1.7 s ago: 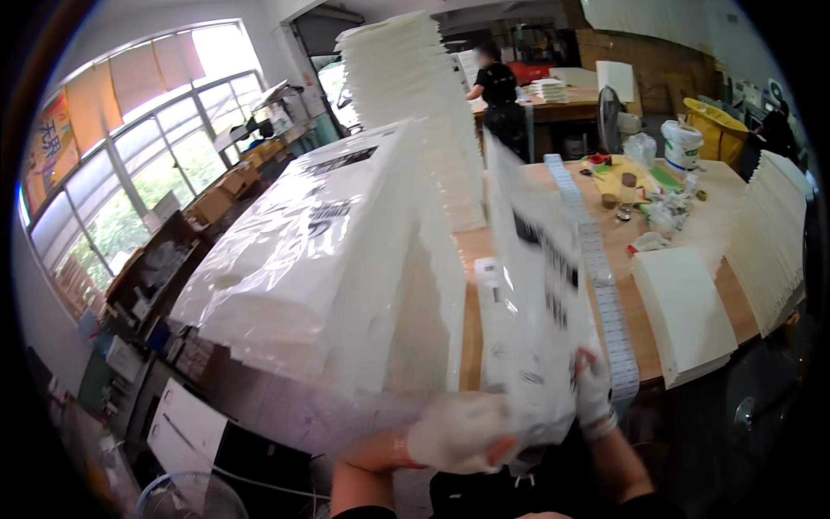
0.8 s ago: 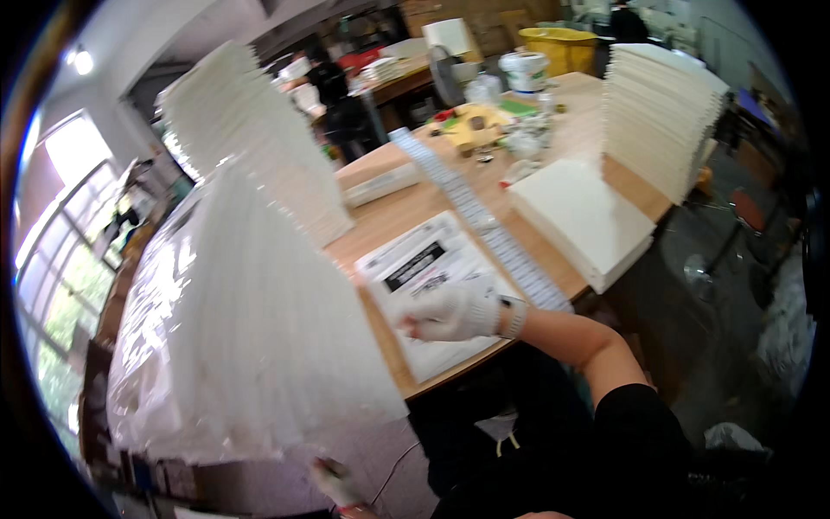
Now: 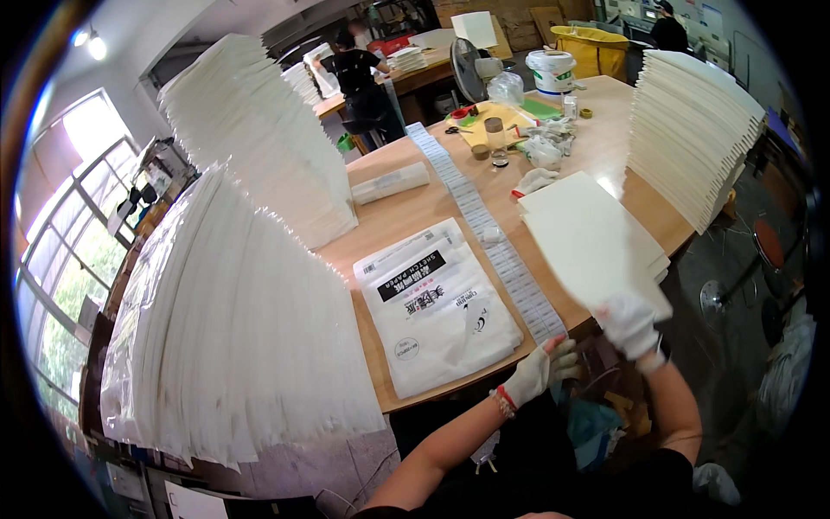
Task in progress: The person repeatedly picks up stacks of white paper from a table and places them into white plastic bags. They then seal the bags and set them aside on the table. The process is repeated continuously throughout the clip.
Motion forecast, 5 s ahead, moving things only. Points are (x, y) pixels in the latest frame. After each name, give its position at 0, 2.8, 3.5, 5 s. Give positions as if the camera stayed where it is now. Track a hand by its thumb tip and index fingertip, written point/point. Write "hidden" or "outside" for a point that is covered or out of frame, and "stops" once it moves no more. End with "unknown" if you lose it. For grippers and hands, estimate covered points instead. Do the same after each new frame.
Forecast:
white printed plastic bag: (434, 306) (440, 318) (468, 234) (461, 337)
stack of white paper: (594, 247) (521, 370) (509, 351) hidden
left hand: (550, 343)/(563, 343) (525, 341)/(527, 319) (464, 344)/(433, 330) (440, 423)/(439, 422)
right hand: (600, 316)/(604, 314) (522, 366)/(529, 358) (534, 366)/(536, 352) (477, 404)/(472, 396)

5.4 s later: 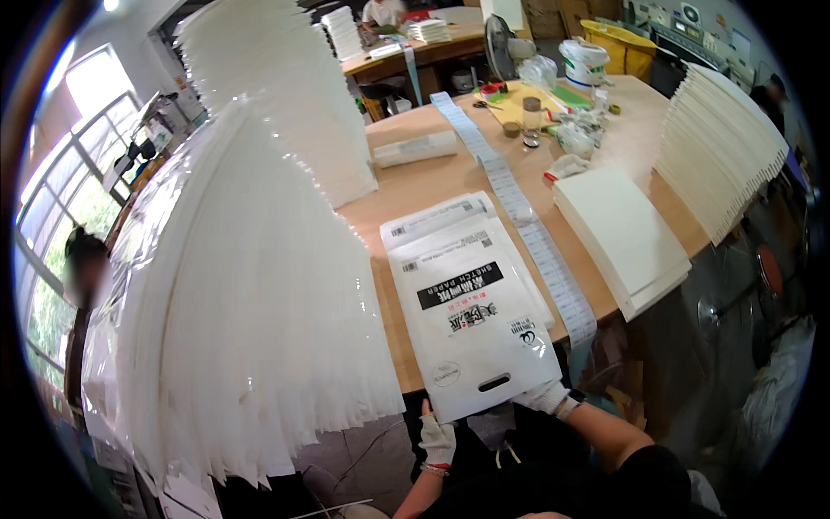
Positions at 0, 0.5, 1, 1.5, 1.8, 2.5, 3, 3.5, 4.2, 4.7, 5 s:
white printed plastic bag: (473, 315) (473, 333) (472, 330) (472, 330) (472, 330) (472, 330) (475, 328) (484, 307) (124, 217) (136, 247) (136, 247)
left hand: (441, 417)/(439, 408) (473, 440)/(472, 435) (579, 320)/(575, 327) (543, 375)/(541, 365) (432, 444)/(427, 440) (429, 441)/(427, 438) (465, 429)/(468, 430) (479, 362)/(479, 344) unknown
right hand: (511, 390)/(511, 377) (595, 332)/(598, 334) (608, 323)/(604, 319) (498, 286)/(495, 287) (420, 278)/(420, 278) (416, 276)/(418, 278) (419, 277)/(422, 264) (547, 313)/(545, 301) (173, 170)/(188, 180) (453, 335)/(444, 333) (633, 289)/(636, 265)

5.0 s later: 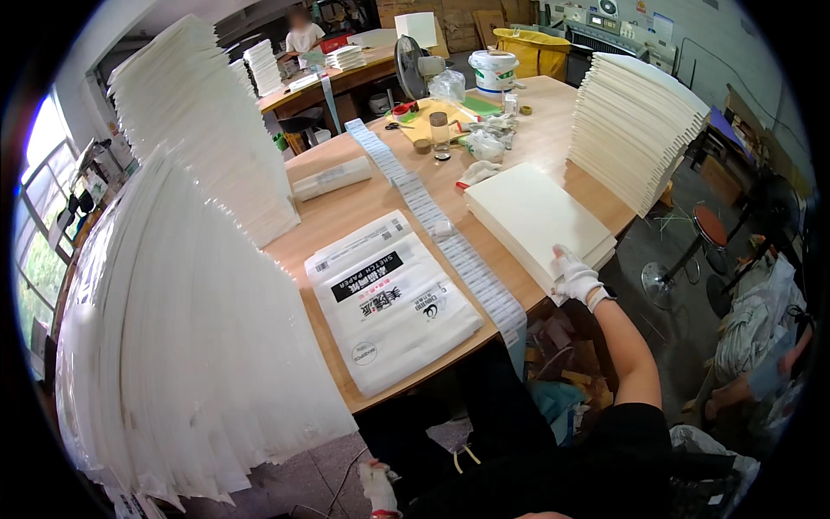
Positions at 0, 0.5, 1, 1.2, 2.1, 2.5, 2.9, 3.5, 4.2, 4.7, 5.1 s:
white printed plastic bag: (392, 301) (392, 301) (392, 301) (392, 301) (375, 284) (367, 283) (417, 270) (440, 301) (424, 323) (425, 346) (423, 344)
stack of white paper: (538, 221) (540, 220) (527, 317) (513, 309) (488, 363) (471, 341) (467, 329) (451, 313) hidden hidden hidden
left hand: (378, 466)/(377, 462) (519, 342)/(524, 340) (512, 388)/(495, 356) (479, 371)/(462, 347) (399, 278)/(398, 279) (394, 280)/(400, 278) (429, 349)/(406, 330) (458, 394)/(454, 389) (445, 407)/(441, 399) (428, 450)/(418, 441) (466, 371)/(466, 369)
right hand: (555, 274)/(553, 252) (562, 264)/(563, 262) (545, 342)/(532, 342) (520, 346)/(521, 333) (519, 388)/(529, 378) (489, 366)/(493, 354) (475, 336)/(472, 313) (431, 326)/(434, 310) (455, 386)/(449, 373) (527, 360)/(529, 363) (523, 314)/(524, 313)

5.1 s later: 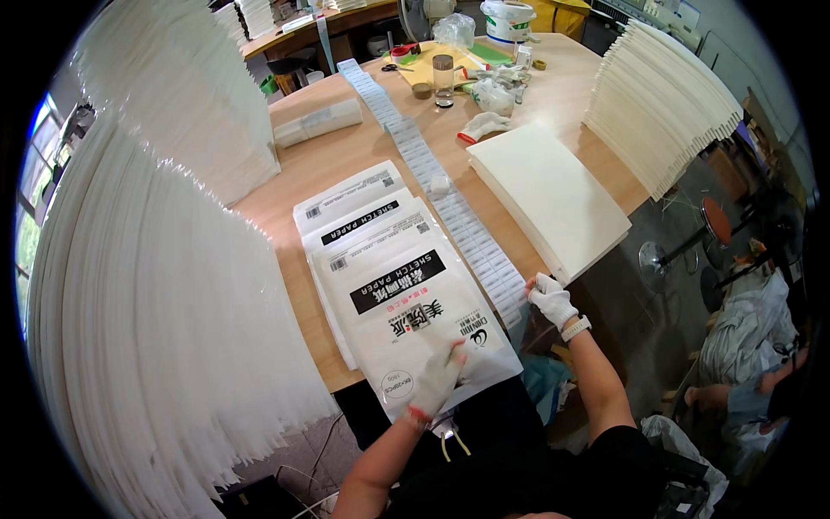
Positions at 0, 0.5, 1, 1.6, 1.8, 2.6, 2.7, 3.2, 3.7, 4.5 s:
white printed plastic bag: (415, 318) (415, 318) (415, 318) (415, 318) (415, 318) (409, 312) (388, 292) hidden hidden hidden
long strip of labels: (438, 188) (434, 195) (409, 184) stops
left hand: (461, 355)/(461, 351) (511, 303)/(510, 313) (409, 404)/(406, 396) (379, 425)/(375, 423) (387, 423)/(381, 420) (410, 394)/(412, 380) (415, 446)/(404, 438) unknown
right hand: (526, 292)/(528, 291) (551, 297)/(547, 293) (368, 254)/(368, 256) (354, 255)/(356, 256) (351, 256)/(355, 257) (477, 336)/(474, 310) (454, 337)/(455, 307) unknown

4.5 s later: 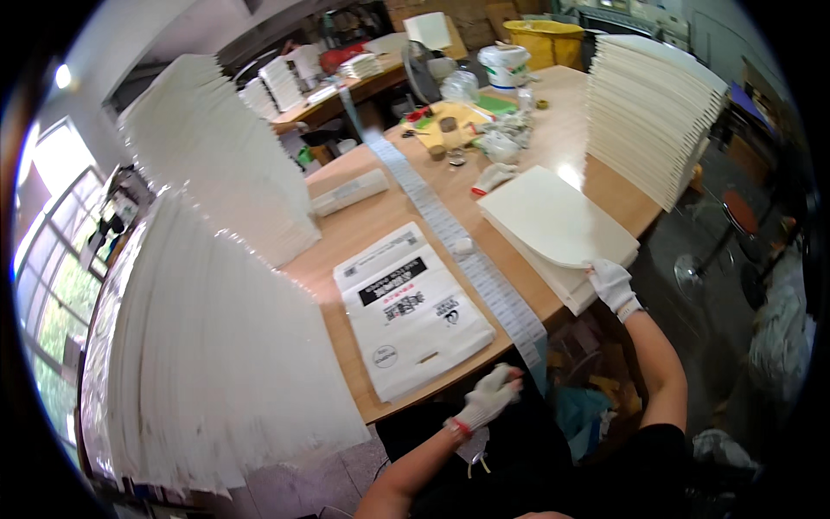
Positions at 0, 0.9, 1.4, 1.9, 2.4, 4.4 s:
white printed plastic bag: (412, 309) (408, 309) (408, 299) (387, 280) (374, 299) (445, 355)
stack of white paper: (558, 221) (527, 314) (487, 383) (475, 346) (490, 342) hidden
left hand: (519, 382)/(519, 376) (443, 362)/(429, 354) (417, 316)/(418, 319) (401, 287)/(397, 278) (423, 293)/(417, 280) (432, 458)/(430, 455)
right hand: (591, 273)/(590, 266) (535, 357)/(535, 342) (514, 407)/(528, 395) (466, 357)/(482, 344) (488, 360)/(497, 349) (536, 394)/(540, 384)

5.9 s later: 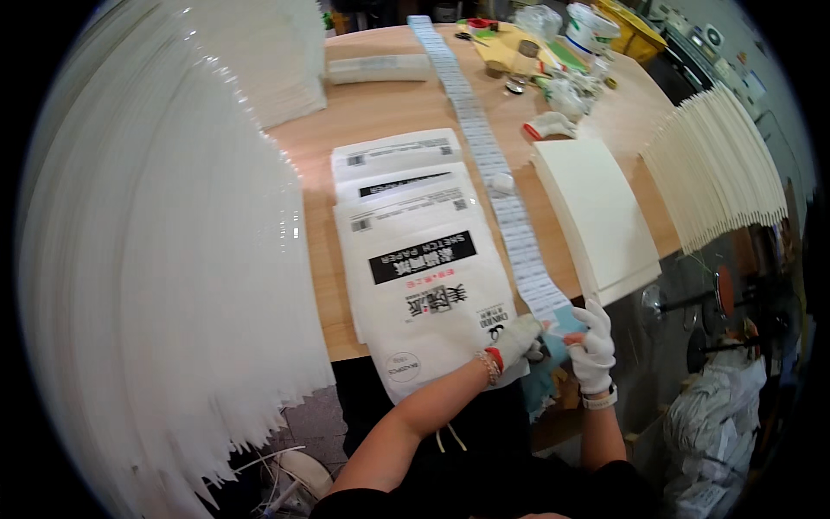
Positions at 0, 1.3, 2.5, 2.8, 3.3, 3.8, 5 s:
white printed plastic bag: (434, 292) (434, 292) (103, 240) hidden hidden hidden hidden
white printed plastic bag: hidden hidden (405, 231) (405, 231) (405, 231) (405, 231) (417, 217)
stack of white paper: (597, 214) (597, 214) (597, 214) (597, 214) (597, 214) (609, 210) (531, 316)
long strip of labels: (497, 184) (505, 165) stops
left hand: (546, 323)/(544, 329) (383, 399)/(380, 393) unknown
right hand: (572, 333)/(571, 332) (376, 218)/(378, 218) (469, 214)/(415, 152) unknown

